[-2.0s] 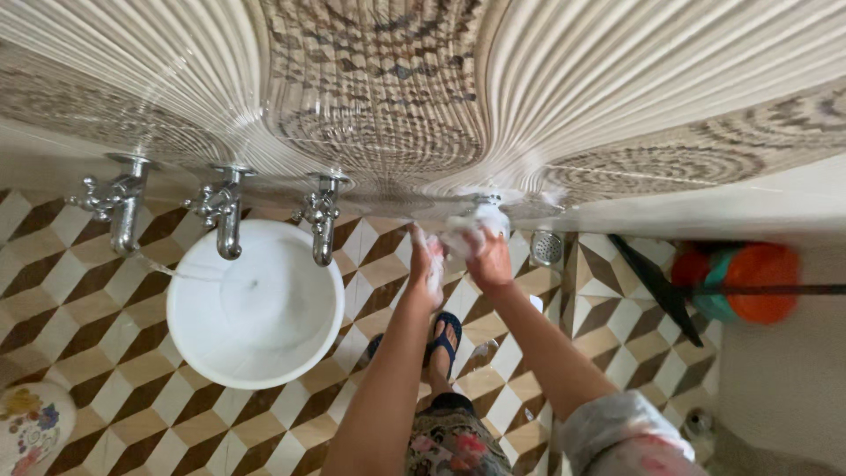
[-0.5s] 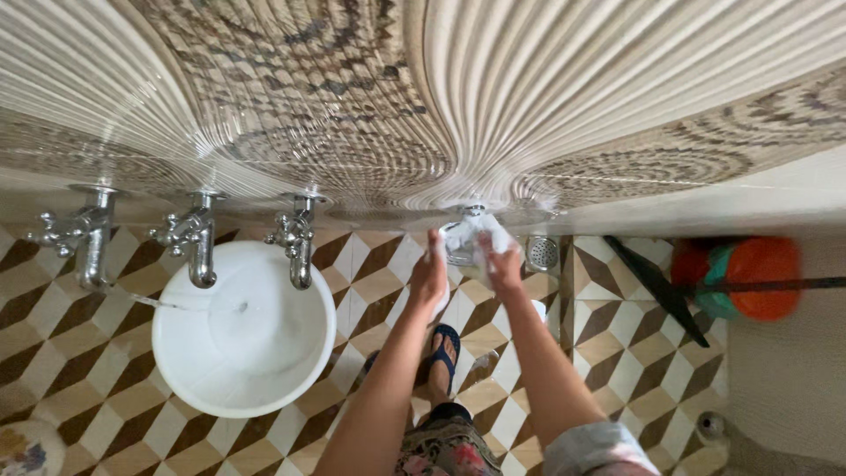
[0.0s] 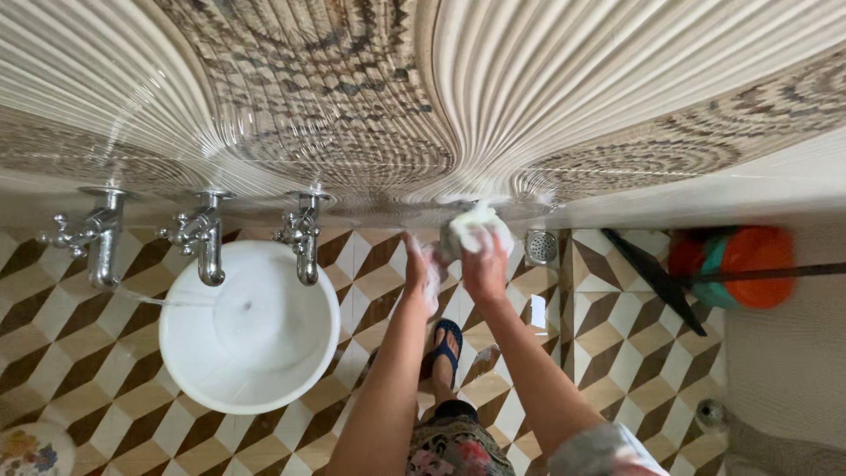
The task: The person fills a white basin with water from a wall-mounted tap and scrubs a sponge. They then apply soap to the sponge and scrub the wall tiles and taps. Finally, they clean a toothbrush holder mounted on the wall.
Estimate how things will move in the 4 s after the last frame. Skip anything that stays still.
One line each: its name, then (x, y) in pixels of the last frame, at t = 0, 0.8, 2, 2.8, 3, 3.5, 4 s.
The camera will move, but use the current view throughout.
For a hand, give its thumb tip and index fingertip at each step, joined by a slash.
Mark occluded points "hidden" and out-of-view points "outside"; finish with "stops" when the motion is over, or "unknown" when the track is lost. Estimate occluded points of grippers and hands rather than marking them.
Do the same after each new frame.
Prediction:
soapy yellow-green sponge cloth: (473, 231) (402, 258) (317, 217) (320, 222) (314, 225) (361, 223) (360, 221)
left hand: (408, 236)/(444, 239) (373, 261)/(393, 259) (315, 261)/(316, 257) (309, 260)/(315, 260) (309, 261)/(316, 262) (279, 266)/(297, 261) (277, 270)/(295, 268)
right hand: (467, 245)/(473, 229) (414, 268)/(411, 247) (322, 226)/(321, 193) (328, 220)/(340, 200) (311, 216)/(339, 205) (326, 246)/(348, 233) (337, 231)/(342, 222)

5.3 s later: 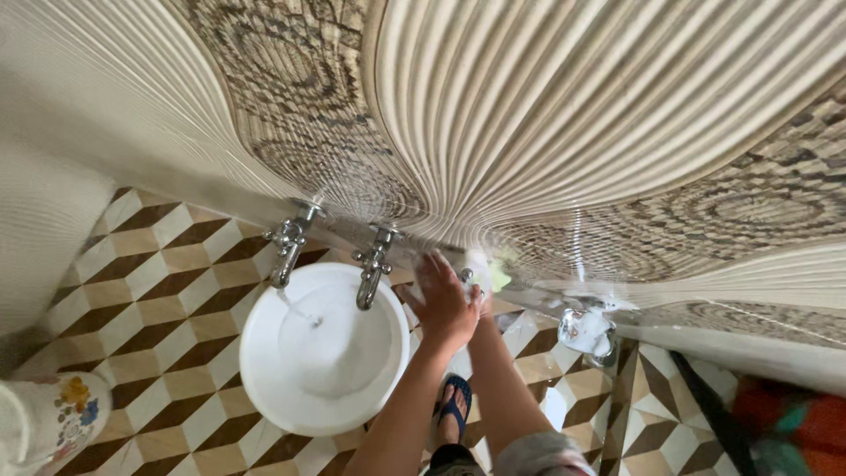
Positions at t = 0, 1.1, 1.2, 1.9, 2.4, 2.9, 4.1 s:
soapy yellow-green sponge cloth: (486, 271) (480, 300) (475, 305) (467, 270) (467, 294) (472, 292) (451, 237)
left hand: (477, 286)/(431, 253) (472, 284)/(427, 249) (464, 281)/(418, 257) (386, 329)/(374, 315) (392, 349)/(390, 332) (392, 359)/(390, 348) (363, 299)/(394, 297)
right hand: (479, 266)/(450, 256) (464, 301)/(444, 285) (464, 302)/(444, 283) (440, 291)/(446, 283) (443, 291)/(448, 282) (449, 289)/(451, 274) (431, 253)/(429, 241)

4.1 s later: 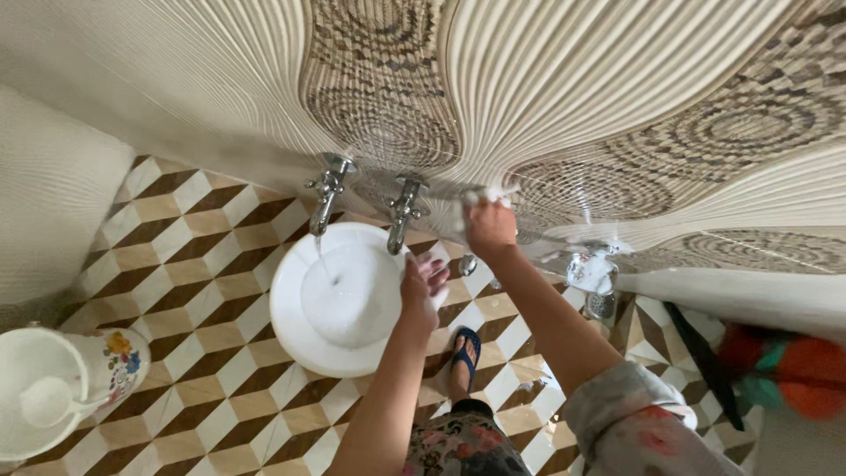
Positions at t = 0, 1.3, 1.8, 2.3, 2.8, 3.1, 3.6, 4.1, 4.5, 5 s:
soapy yellow-green sponge cloth: (489, 200) (447, 208) (441, 219) (422, 230) (454, 216) (456, 208) (457, 221) (450, 236) (446, 236) (439, 244)
left hand: (409, 257)/(433, 257) (396, 222)/(400, 236) (418, 207)/(390, 186) (396, 281)/(378, 263) (441, 210)/(437, 200) (436, 221)/(443, 206) (437, 227)/(444, 219) (442, 240)/(448, 214) (440, 228)/(445, 211) (438, 228)/(442, 219)
right hand: (471, 214)/(468, 204) (473, 205)/(461, 198) (429, 212)/(419, 202) (413, 218)/(407, 208) (440, 209)/(434, 201) (451, 207)/(449, 197) (449, 220)/(445, 214) (420, 245)/(421, 237) (412, 240)/(417, 231) (411, 241)/(421, 233)

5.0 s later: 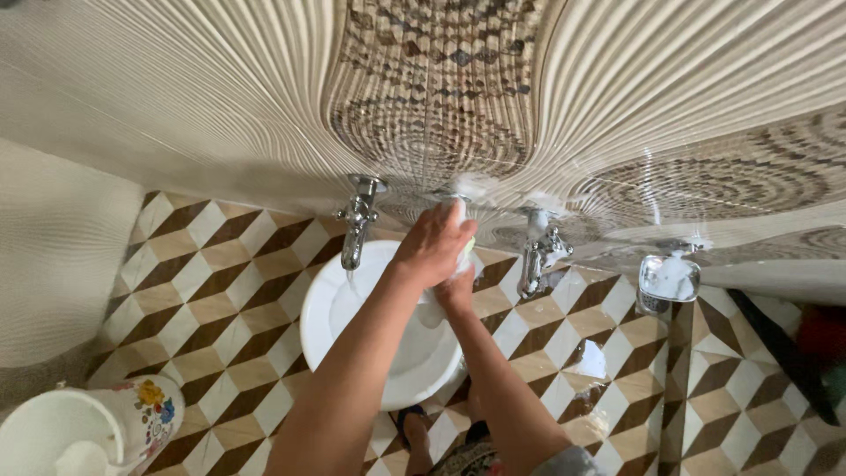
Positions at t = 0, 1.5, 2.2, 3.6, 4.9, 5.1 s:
soapy yellow-green sponge cloth: (464, 255) (416, 297) (440, 241) (454, 245) (459, 213) (472, 219)
left hand: (462, 242)/(466, 230) (419, 303)/(402, 289) (461, 202)/(458, 201) (404, 272)/(410, 256) (432, 234)/(429, 232) (449, 215)/(429, 203)
right hand: (431, 256)/(441, 245) (432, 296)/(417, 294) (479, 311)/(472, 307) (448, 268)/(452, 243) (453, 206)/(458, 186) (488, 218)/(480, 210)

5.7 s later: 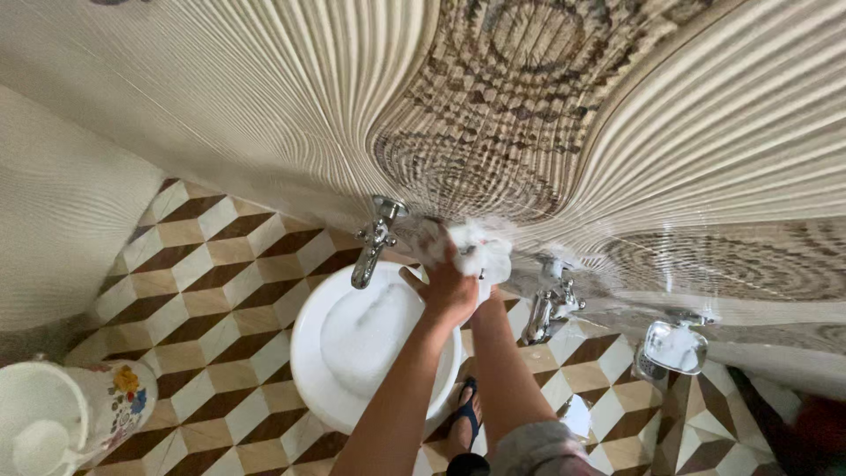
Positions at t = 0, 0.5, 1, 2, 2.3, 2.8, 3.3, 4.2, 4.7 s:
soapy yellow-green sponge cloth: (482, 254) (483, 247) (467, 309) (544, 281) (539, 287) (540, 302) (521, 320) (448, 208) (383, 247)
left hand: (478, 263)/(439, 226) (481, 264)/(441, 225) (474, 257)/(439, 225) (468, 260)/(436, 226) (465, 255)/(434, 225) (463, 254)/(433, 228) (464, 256)/(436, 227) (396, 275)/(413, 285) (371, 252)/(386, 240)
right hand: (466, 236)/(450, 231) (471, 223)/(455, 219) (459, 287)/(444, 283) (556, 255)/(535, 249) (547, 255)/(527, 245) (521, 295)/(517, 285) (503, 330)/(508, 319) (443, 231)/(455, 225) (383, 267)/(390, 229)

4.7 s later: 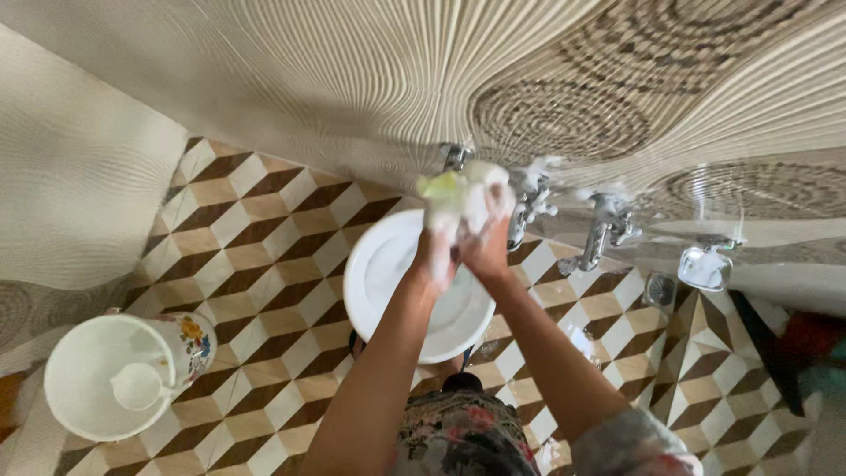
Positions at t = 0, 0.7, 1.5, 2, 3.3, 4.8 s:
soapy yellow-green sponge cloth: (463, 200) (463, 185) (474, 188) (502, 202) (471, 228) (476, 190)
left hand: (454, 203)/(462, 193) (465, 218)/(459, 199) (470, 218)/(448, 196) (467, 234)/(458, 210) (487, 177)/(438, 159) (452, 181)/(461, 184)
right hand: (461, 218)/(470, 182) (455, 197)/(471, 173) (480, 179)/(477, 174) (501, 197)/(482, 197) (470, 212)/(456, 201) (453, 208)/(480, 201)

